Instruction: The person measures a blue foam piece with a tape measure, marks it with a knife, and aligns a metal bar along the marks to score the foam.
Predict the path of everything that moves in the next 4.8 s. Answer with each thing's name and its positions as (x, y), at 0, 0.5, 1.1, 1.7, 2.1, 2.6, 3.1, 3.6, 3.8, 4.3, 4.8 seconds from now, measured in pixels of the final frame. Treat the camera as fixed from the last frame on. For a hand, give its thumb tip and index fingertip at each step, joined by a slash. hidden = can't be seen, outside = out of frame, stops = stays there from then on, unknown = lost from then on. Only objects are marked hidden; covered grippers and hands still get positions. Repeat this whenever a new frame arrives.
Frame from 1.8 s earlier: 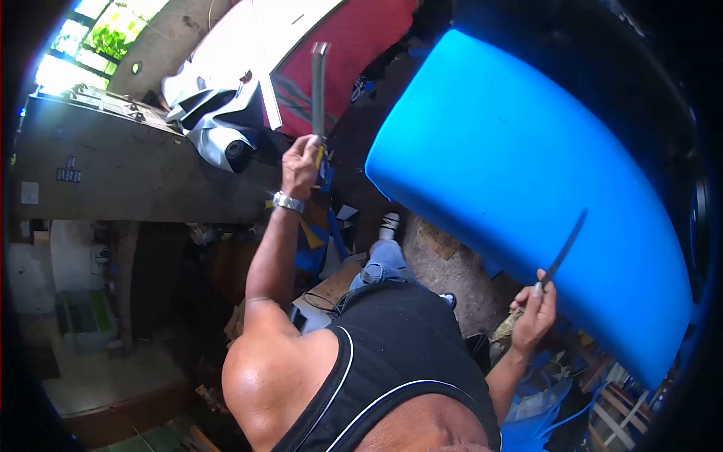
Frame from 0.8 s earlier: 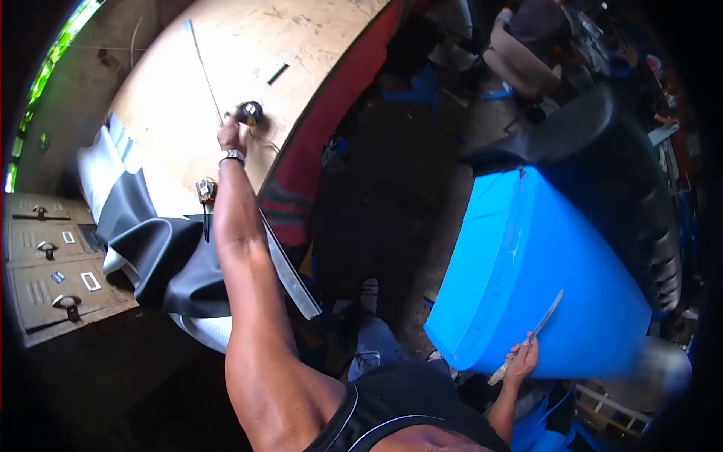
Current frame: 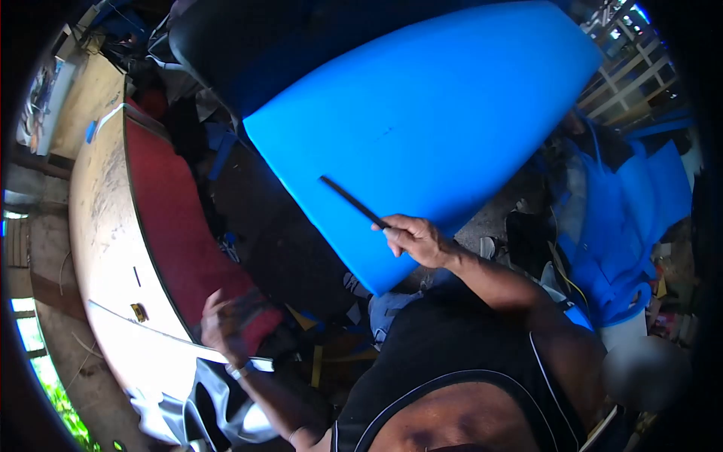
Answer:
long knife with wrapped handle: (378, 221) (495, 215) (574, 166) (559, 118) (549, 115) (525, 86) (435, 53) (412, 31) (435, 31) (494, 69) (474, 60)
tape measure with yellow blade and black strap: (229, 316) (515, 245) (525, 211) (439, 149) (333, 71) (319, 67) (379, 71) (330, 69) (312, 77) stops
left hand: (209, 325)/(216, 304) (512, 251)/(498, 222) (520, 215)/(513, 204) (422, 143)/(406, 151) (332, 72)/(326, 75) (321, 69)/(315, 70) (380, 73)/(377, 78) (333, 73)/(328, 74) (316, 79)/(312, 82) (307, 79)/(299, 81) (311, 77)/(303, 76)
right hand: (385, 236)/(370, 229) (501, 243)/(492, 240) (563, 176)/(559, 177) (563, 123)/(556, 125) (552, 120)/(546, 122) (526, 88)/(523, 92) (440, 60)/(437, 54) (413, 37)/(420, 39) (445, 41)/(442, 41) (500, 74)/(496, 75) (478, 64)/(474, 65)

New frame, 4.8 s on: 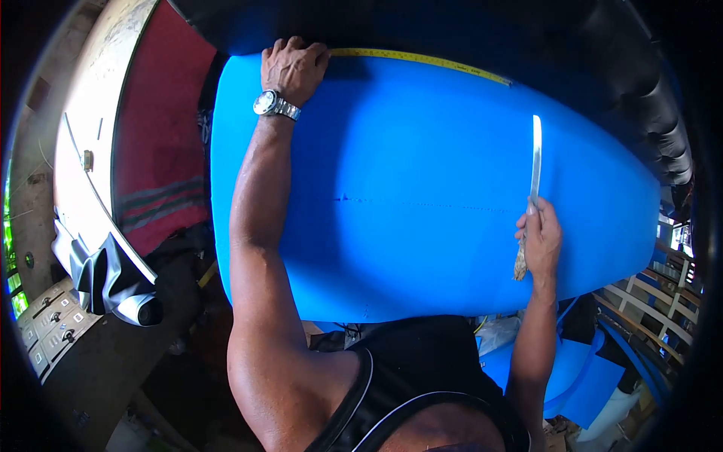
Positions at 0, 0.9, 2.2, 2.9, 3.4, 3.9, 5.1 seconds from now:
long knife with wrapped handle: (533, 197) (527, 123) (624, 325) (629, 320) (620, 293) (611, 322) (565, 386)
tape measure with yellow blade and black strap: (313, 55) (318, 52) (456, 110) (469, 87) (465, 80) (463, 121) (447, 327)
left hand: (328, 54)/(323, 45) (327, 49)/(322, 45) (468, 114)/(456, 109) (483, 90)/(470, 83) (477, 83)/(468, 75) (479, 126)/(464, 116) (458, 333)/(447, 320)
right hand: (531, 208)/(528, 200) (533, 140)/(533, 131) (625, 324)/(630, 313) (631, 325)/(634, 311) (625, 310)/(626, 289) (616, 337)/(617, 314) (566, 397)/(576, 379)

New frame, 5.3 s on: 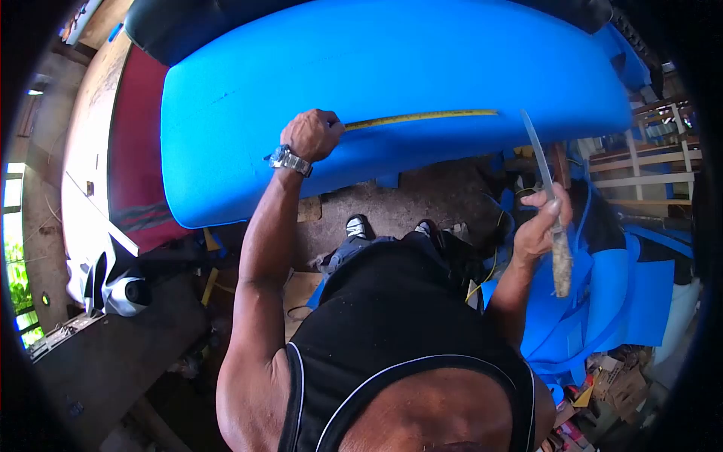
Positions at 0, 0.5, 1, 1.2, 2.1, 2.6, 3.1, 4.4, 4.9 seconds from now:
long knife with wrapped handle: (550, 198) (539, 182) (537, 149) (525, 141) (522, 212) (572, 190) (575, 176) (578, 129) (566, 121)
tape measure with yellow blade and black strap: (330, 127) (348, 130) (333, 123) (329, 126) (330, 119) (443, 101) (458, 104) (457, 102) (444, 96)
left hand: (340, 124)/(336, 123) (358, 124)/(350, 124) (342, 120)/(334, 121) (336, 122)/(330, 121) (339, 115)/(335, 116) (454, 99)/(444, 100) (465, 100)/(455, 100) (465, 99)/(454, 98) (452, 95)/(443, 94)
right hand: (554, 202)/(557, 183) (540, 201)/(530, 183) (539, 161)/(539, 157) (531, 150)/(531, 152) (529, 220)/(529, 222) (573, 198)/(571, 195) (578, 183)/(575, 180) (583, 136)/(582, 136) (578, 137)/(575, 138)

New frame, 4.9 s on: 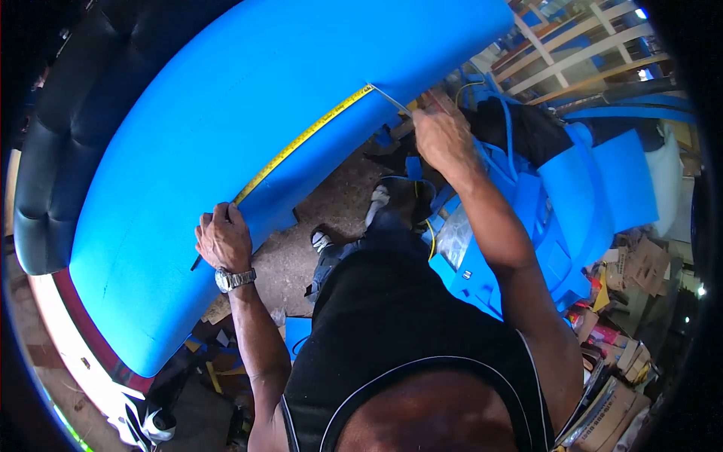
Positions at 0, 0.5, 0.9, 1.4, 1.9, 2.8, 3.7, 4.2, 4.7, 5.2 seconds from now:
long knife with wrapped handle: (407, 112) (531, 87) (538, 90) (526, 89) (531, 90) (513, 69) (517, 108) (560, 68) (560, 61) (543, 41)
tape measure with yellow blade and black strap: (229, 214) (355, 107) (381, 92) (376, 101) (386, 97) (370, 103) (347, 110) (464, 39) stops
left hand: (235, 207)/(231, 208) (362, 101)/(352, 107) (389, 86)/(377, 90) (387, 91)/(376, 96) (394, 89)/(383, 94) (374, 96)/(366, 101) (353, 103)/(345, 106) (469, 36)/(460, 39) stops
right hand: (432, 125)/(431, 126) (538, 95)/(534, 91) (543, 97)/(538, 92) (533, 95)/(527, 91) (536, 94)/(531, 90) (521, 75)/(518, 72) (525, 109)/(525, 110) (565, 74)/(561, 72) (564, 64)/(559, 62) (549, 46)/(546, 45)

